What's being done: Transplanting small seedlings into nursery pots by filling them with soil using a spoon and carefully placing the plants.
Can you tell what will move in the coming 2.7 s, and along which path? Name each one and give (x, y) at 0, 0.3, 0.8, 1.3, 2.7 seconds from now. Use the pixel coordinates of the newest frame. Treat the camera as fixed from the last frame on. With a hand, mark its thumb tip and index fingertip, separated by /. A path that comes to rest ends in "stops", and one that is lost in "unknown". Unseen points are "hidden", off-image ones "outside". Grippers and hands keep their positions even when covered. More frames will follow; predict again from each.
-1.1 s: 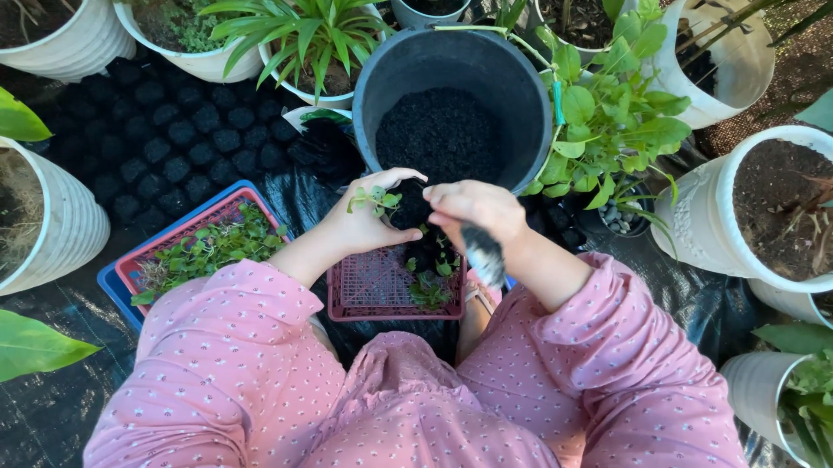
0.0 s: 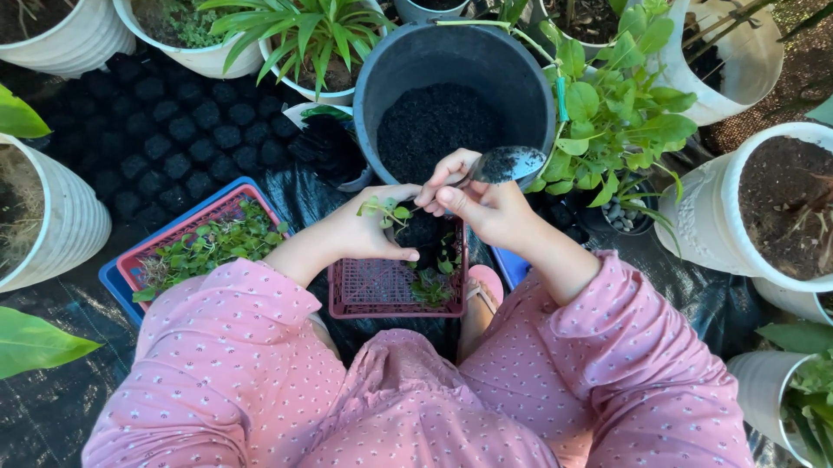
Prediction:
metal spoon: (484, 170) (483, 164) (512, 159) (511, 137) hidden
small black nursery pot: (416, 226) (417, 227) (415, 217) (416, 207) (413, 200)
small green seedling: (387, 212) (387, 212) (381, 208) (384, 202) (418, 206)
left hand: (419, 255)/(433, 196) (419, 259)/(430, 199) (419, 247)/(432, 186) (424, 240)/(432, 179) (428, 236)/(430, 183)
right hand: (437, 190)/(431, 185) (437, 186)/(431, 179) (472, 173)/(471, 166) (481, 140)/(470, 137) (423, 200)/(420, 196)

